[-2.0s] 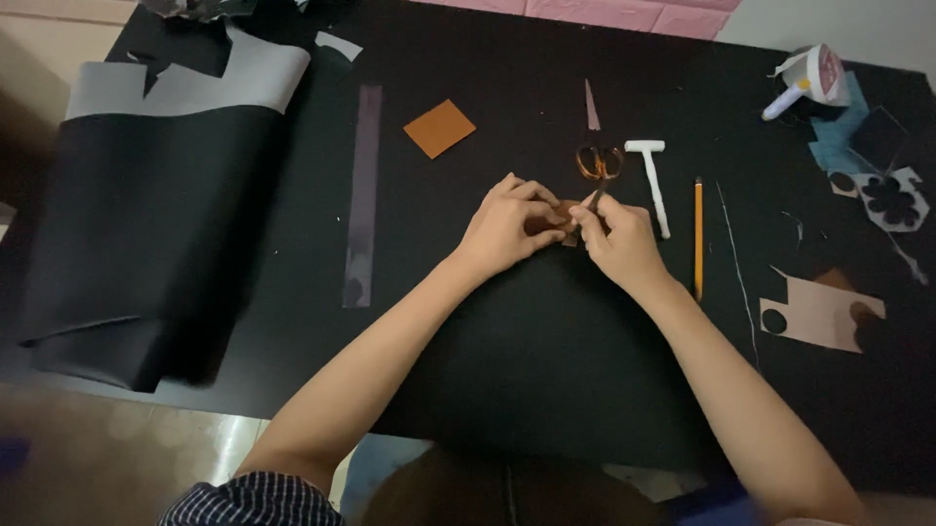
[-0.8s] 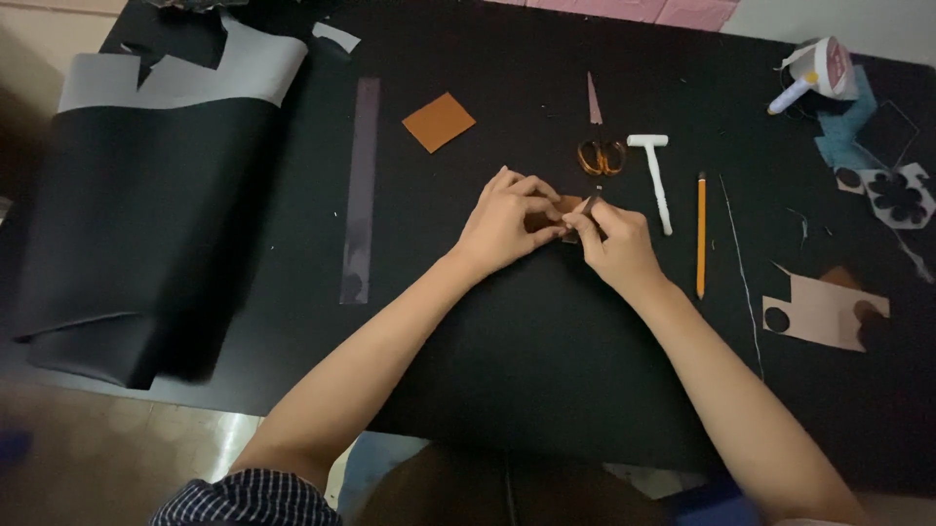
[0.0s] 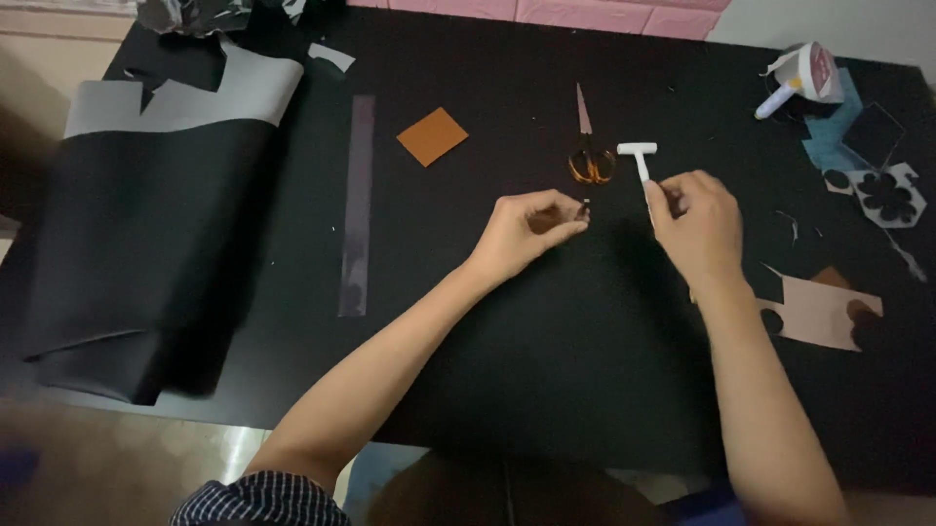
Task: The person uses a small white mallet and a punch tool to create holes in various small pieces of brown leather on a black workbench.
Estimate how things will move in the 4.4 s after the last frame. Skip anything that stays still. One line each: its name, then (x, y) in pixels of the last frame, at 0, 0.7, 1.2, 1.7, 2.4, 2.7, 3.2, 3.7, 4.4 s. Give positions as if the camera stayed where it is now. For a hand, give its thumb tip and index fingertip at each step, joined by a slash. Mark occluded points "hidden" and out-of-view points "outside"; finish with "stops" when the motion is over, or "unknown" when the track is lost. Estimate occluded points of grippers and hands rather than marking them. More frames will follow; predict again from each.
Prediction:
small white mallet: (645, 180) (661, 148) (606, 170) (601, 175) (604, 169) (585, 180) (598, 172) (595, 172) (577, 183)
metal punch tool: (585, 212) (547, 178) (542, 171) (529, 168) (535, 169) (540, 173) (541, 176) stops
small brown leather piece: (550, 219) (519, 192) (517, 194) (514, 191) (520, 193) stops
left hand: (588, 226)/(590, 218) (552, 198)/(545, 190) (549, 195)/(538, 191) (546, 189)/(535, 188) (545, 191)/(534, 188) stops
right hand: (647, 187)/(660, 196) (680, 178)/(672, 172) (611, 224)/(605, 213) (604, 222)/(599, 217) (611, 220)/(603, 206) (605, 226)/(598, 226) (615, 224)/(607, 221) (609, 223)/(603, 225) (594, 232)/(592, 233)

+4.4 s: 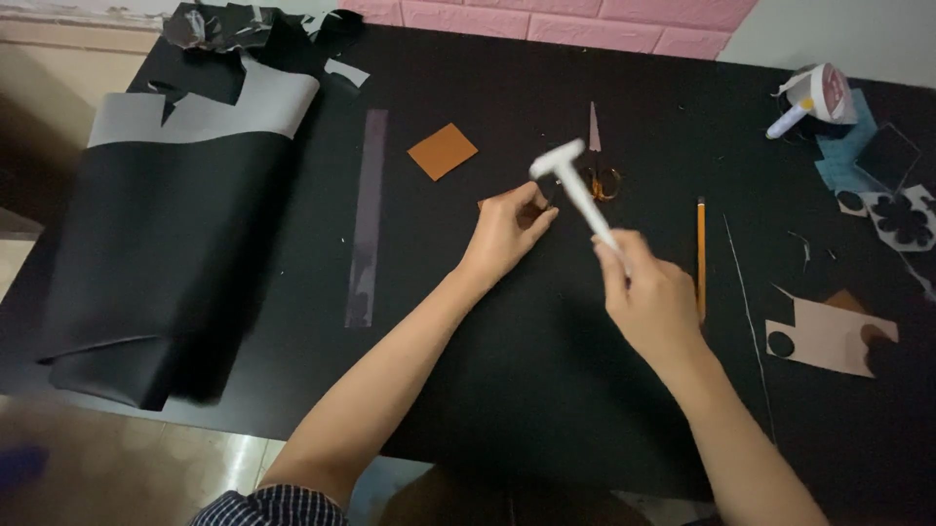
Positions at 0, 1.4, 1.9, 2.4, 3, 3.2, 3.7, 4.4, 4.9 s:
small white mallet: (584, 202) (597, 192) (606, 188) (596, 197) (642, 204) (642, 211) (624, 214) stops
left hand: (553, 214)/(544, 210) (554, 213)/(545, 210) (556, 213)/(546, 211) (552, 212)/(545, 211) (555, 211)/(546, 209) (555, 210)/(546, 208) (557, 211)/(547, 208) (525, 210)/(532, 198) (536, 214)/(533, 209)
right hand: (600, 250)/(598, 251) (614, 241)/(604, 239) (614, 241)/(608, 238) (606, 245)/(602, 244) (634, 231)/(641, 247) (635, 233)/(642, 252) (573, 219)/(584, 198) (542, 201)/(549, 217) (552, 199)/(552, 214)

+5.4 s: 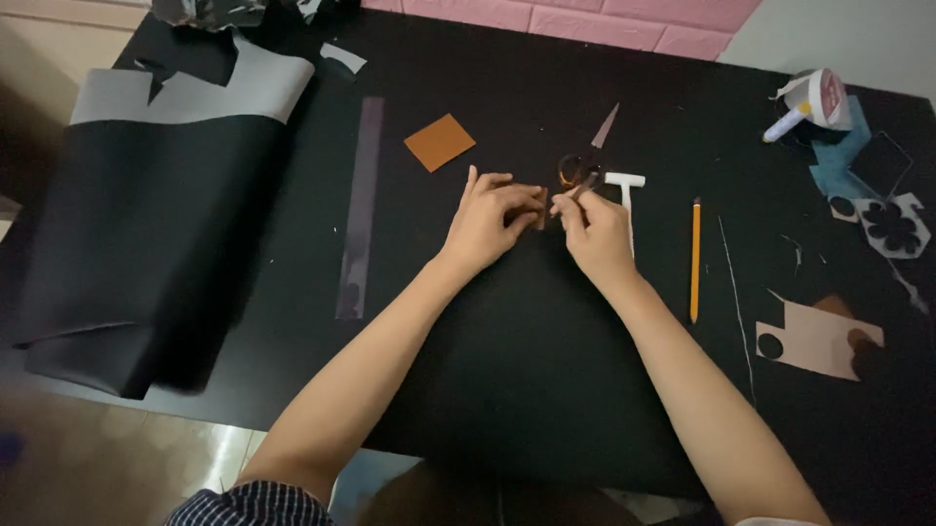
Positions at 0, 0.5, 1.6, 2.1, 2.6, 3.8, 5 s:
small white mallet: (629, 213) (629, 213) (629, 213) (629, 213) (624, 167) (607, 180) (620, 191)
metal punch tool: (579, 190) (565, 196) (557, 198) (557, 192) (551, 199) stops
left hand: (538, 216)/(540, 208) (535, 218)/(541, 209) (539, 202)/(551, 190) (559, 207)/(562, 189) (554, 217)/(552, 205) (553, 217)/(548, 214) (550, 211)/(545, 202)
right hand: (558, 193)/(555, 211) (542, 199)/(548, 214) (540, 200)/(552, 218) (588, 213)/(613, 200) (641, 211)/(640, 198) (622, 230)/(613, 225) (618, 226)/(624, 237)

